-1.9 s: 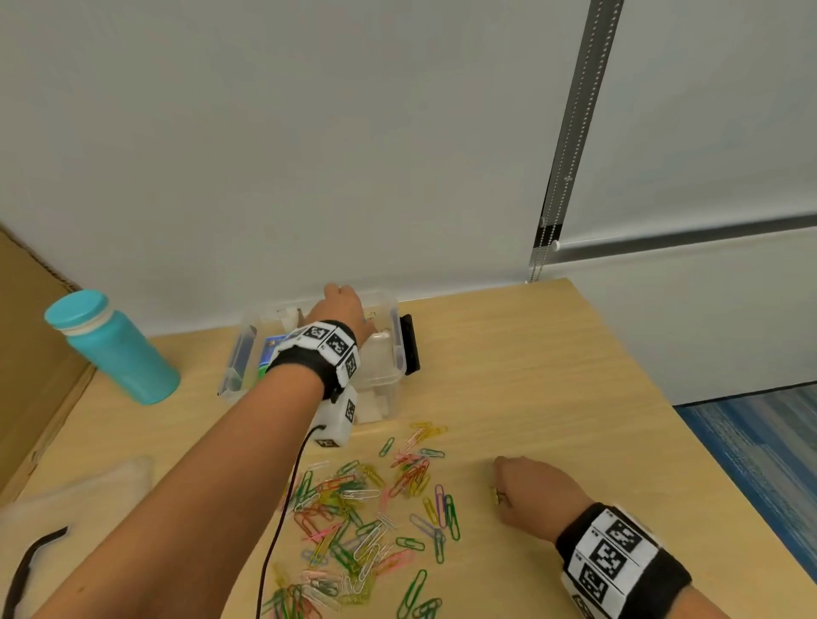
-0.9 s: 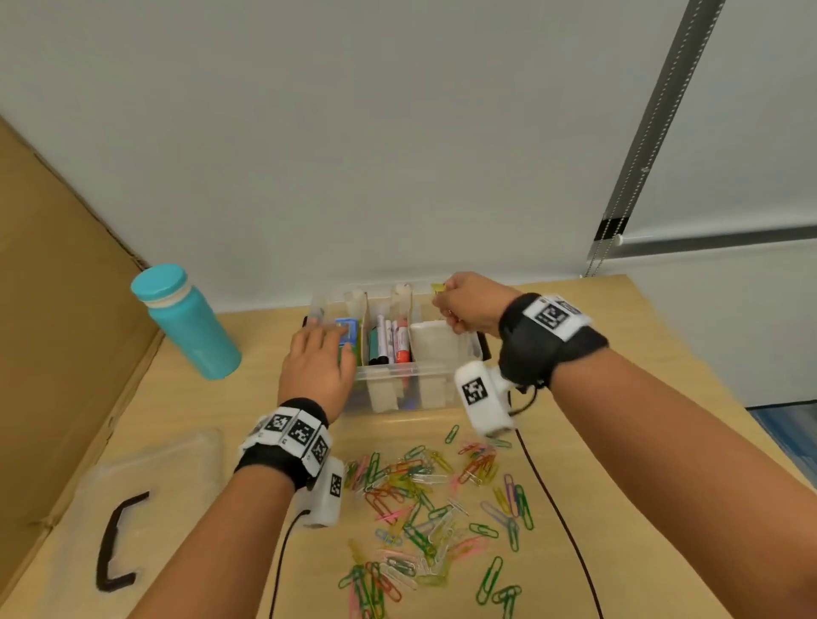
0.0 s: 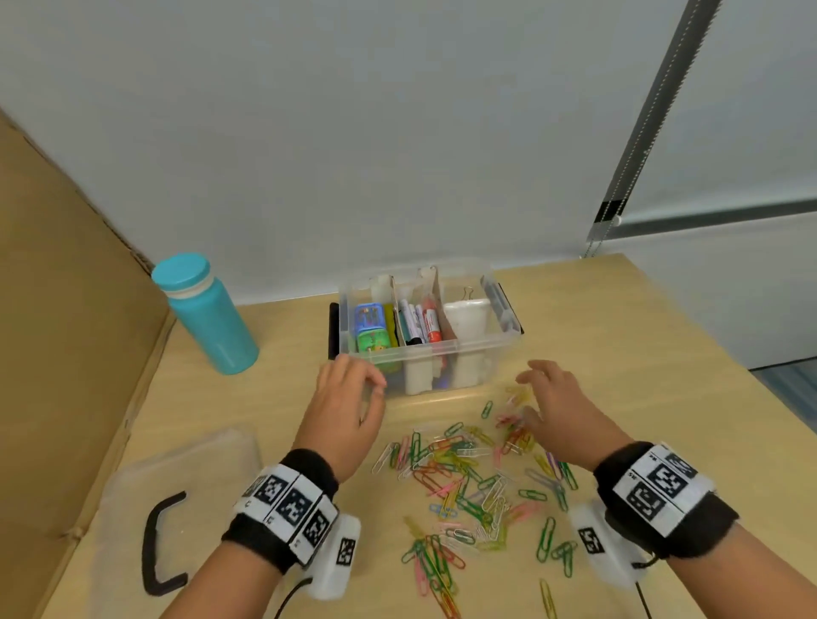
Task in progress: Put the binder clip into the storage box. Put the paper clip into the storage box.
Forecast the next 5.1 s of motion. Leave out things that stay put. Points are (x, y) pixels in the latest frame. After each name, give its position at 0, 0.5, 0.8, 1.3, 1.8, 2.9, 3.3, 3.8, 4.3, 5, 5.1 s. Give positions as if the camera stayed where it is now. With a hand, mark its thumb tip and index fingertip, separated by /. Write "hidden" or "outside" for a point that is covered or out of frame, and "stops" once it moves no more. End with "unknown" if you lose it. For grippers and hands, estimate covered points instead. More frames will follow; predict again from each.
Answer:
pile of colorful paper clips: (472, 491) (460, 490) (464, 496) (467, 487) (470, 477) (494, 473) (474, 460) (475, 466) (464, 469) stops
left hand: (377, 384)/(382, 381) (392, 440)/(395, 411) (426, 489)/(435, 445) (450, 540)/(442, 522) (480, 581)/(455, 561) (502, 516)/(456, 413) (470, 481)/(458, 430) (452, 448)/(457, 436) (441, 426)/(443, 412) (445, 409)/(448, 394) (459, 380)/(462, 360)
right hand: (523, 403)/(516, 372) (504, 453)/(492, 411) (502, 499)/(497, 435) (504, 543)/(508, 439) (528, 592)/(545, 568) (518, 526)/(523, 439) (488, 486)/(493, 440) (509, 449)/(491, 441) (513, 334)/(500, 321) (492, 306)/(473, 299) (511, 317)/(497, 304)

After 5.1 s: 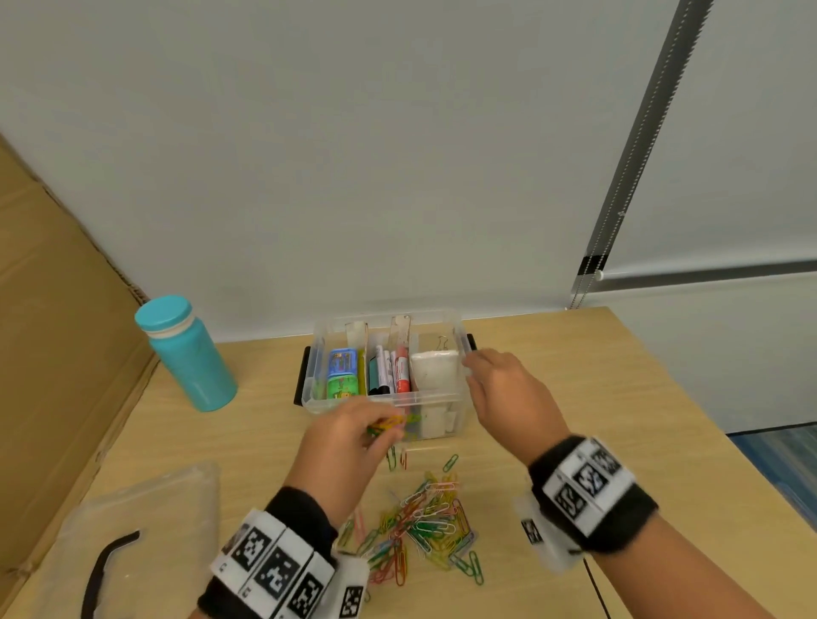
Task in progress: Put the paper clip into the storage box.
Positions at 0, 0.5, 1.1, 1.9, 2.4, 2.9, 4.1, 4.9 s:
left hand: (404, 436)/(410, 416) (448, 356)/(447, 354) (411, 426)/(421, 426) (397, 524)/(398, 507) (388, 503)/(398, 486) (391, 491)/(399, 475) (449, 375)/(445, 367) (414, 575)/(400, 473)
right hand: (468, 373)/(458, 358) (485, 437)/(468, 382) (475, 456)/(490, 403) (456, 512)/(431, 497) (469, 475)/(444, 475) (457, 360)/(439, 354) (476, 439)/(463, 384) (425, 559)/(431, 457)

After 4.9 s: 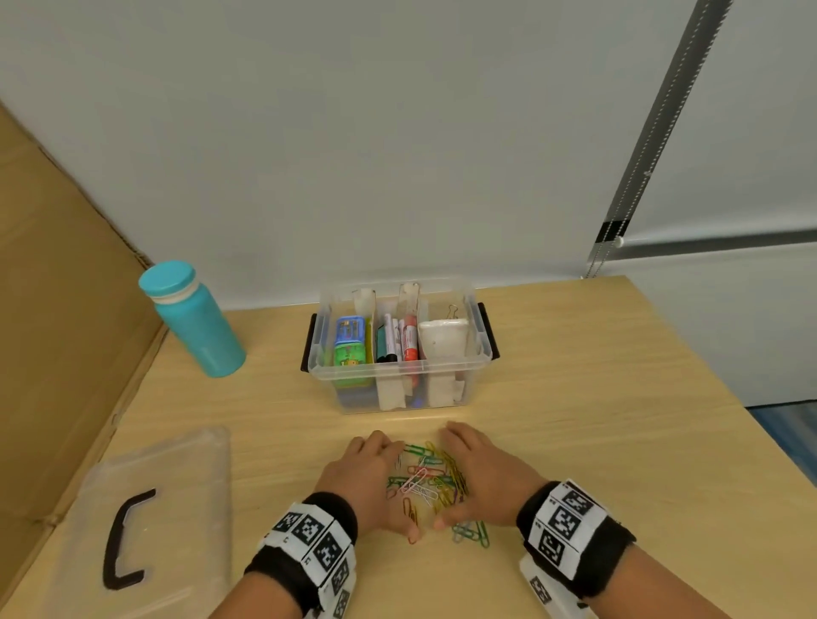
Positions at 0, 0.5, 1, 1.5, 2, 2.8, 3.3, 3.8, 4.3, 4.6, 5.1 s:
pile of colorful paper clips: (428, 482) (429, 481) (427, 472) (441, 418) (456, 323) hidden hidden hidden hidden hidden hidden
left hand: (420, 536)/(407, 439) (421, 498)/(421, 457) (416, 473)/(423, 464) (431, 417)/(433, 406) (444, 340)/(442, 328) (423, 372)/(433, 362) (406, 522)/(398, 486) (389, 496)/(395, 484) (374, 459)/(394, 458) (378, 452)/(386, 461) (408, 502)/(409, 493)
right hand: (432, 521)/(439, 425) (438, 505)/(429, 449) (444, 468)/(439, 457) (453, 429)/(449, 430) (469, 328)/(466, 325) (482, 371)/(471, 365) (481, 504)/(474, 511) (472, 481)/(458, 488) (450, 496)/(461, 486) (459, 503)/(466, 507) (467, 473)/(472, 484)

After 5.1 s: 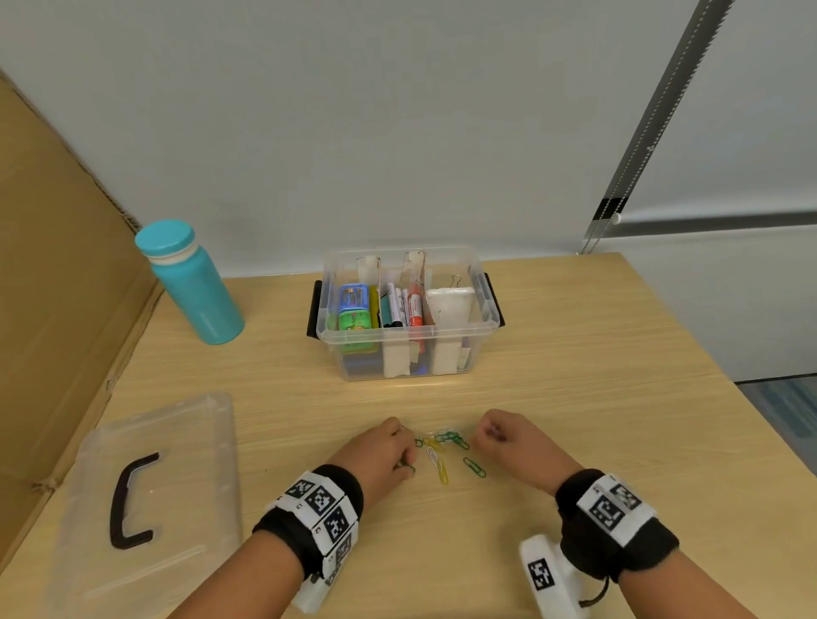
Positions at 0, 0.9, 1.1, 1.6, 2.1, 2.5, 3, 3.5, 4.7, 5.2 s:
left hand: (415, 462)/(415, 454) (381, 408)/(399, 401) (398, 408)/(404, 412) (409, 436)/(404, 430) (408, 430)/(402, 436) (391, 401)/(401, 387) (391, 412)/(379, 407) (395, 405)/(391, 412) (423, 428)/(425, 434) (402, 395)/(405, 403)
right hand: (474, 434)/(479, 444) (483, 430)/(471, 439) (459, 421)/(459, 419) (444, 433)/(455, 420) (452, 427)/(461, 437) (473, 405)/(463, 423) (459, 452)/(465, 446) (485, 423)/(483, 441) (468, 441)/(479, 438) (478, 412)/(476, 429)

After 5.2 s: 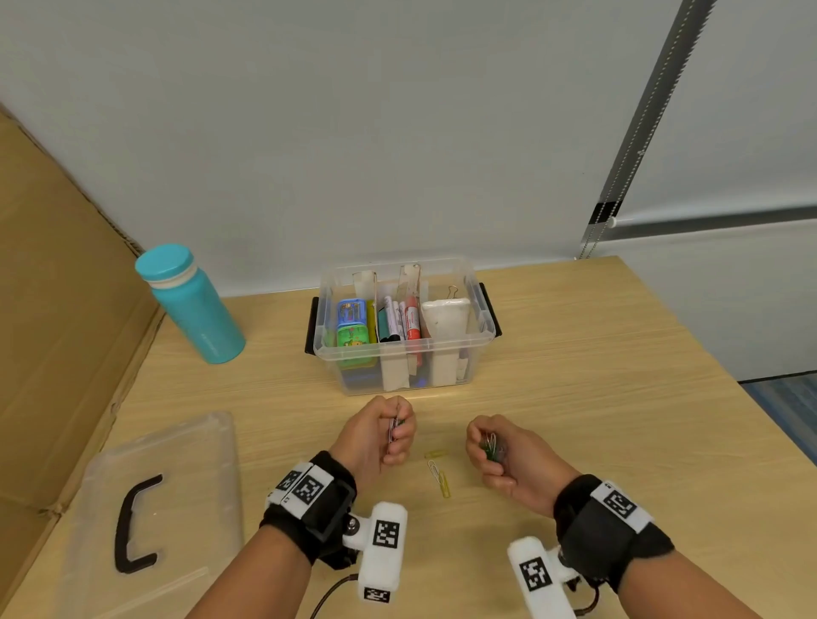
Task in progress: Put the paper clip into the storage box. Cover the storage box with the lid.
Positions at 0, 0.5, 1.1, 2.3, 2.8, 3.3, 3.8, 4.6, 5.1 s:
clear plastic lid with black handle: (152, 521) (152, 521) (152, 521) (152, 521) (152, 521) (152, 521) (152, 521) (162, 504) (161, 513)
small bunch of colorful paper clips: (439, 473) (436, 464) (492, 471) hidden hidden hidden hidden hidden hidden
left hand: (400, 409)/(403, 418) (423, 446)/(423, 440) (419, 452)/(413, 453) (456, 314)/(457, 312) (367, 323)/(352, 297) (360, 325)/(349, 298) (361, 326)/(349, 299) (162, 460)/(104, 452) (142, 454)/(81, 466)
right hand: (476, 424)/(475, 442) (433, 468)/(444, 459) (474, 449)/(477, 466) (455, 476)/(443, 450) (466, 413)/(463, 424) (455, 309)/(449, 302) (447, 321)/(447, 324) (289, 445)/(277, 428) (237, 455)/(236, 414)

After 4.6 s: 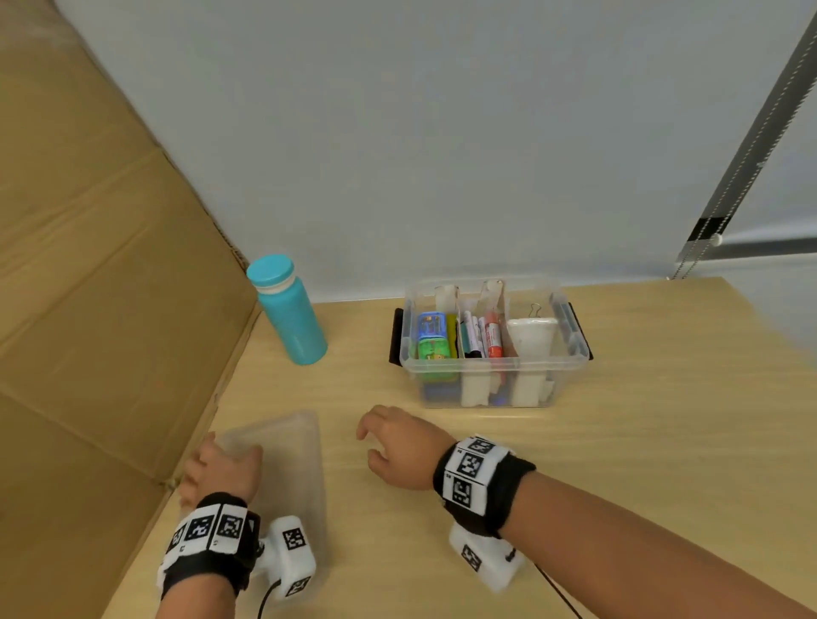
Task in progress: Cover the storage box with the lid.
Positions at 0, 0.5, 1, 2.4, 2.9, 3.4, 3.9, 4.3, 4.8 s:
clear plastic lid with black handle: (262, 491) (263, 500) (339, 380) (486, 312) (492, 317) (494, 315) stops
left hand: (259, 451)/(211, 437) (242, 443)/(193, 448) (325, 302)/(319, 263) (417, 330)/(403, 306) (439, 319)/(388, 290) (455, 331)/(403, 315) (459, 326)/(408, 302) (464, 326)/(408, 292) (458, 328)/(408, 296)
right hand: (375, 450)/(362, 432) (324, 454)/(322, 414) (373, 323)/(390, 305) (549, 300)/(562, 292) (519, 308)/(566, 293) (520, 307)/(560, 290) (519, 309)/(564, 283) (510, 314)/(560, 277) (515, 321)/(557, 276)

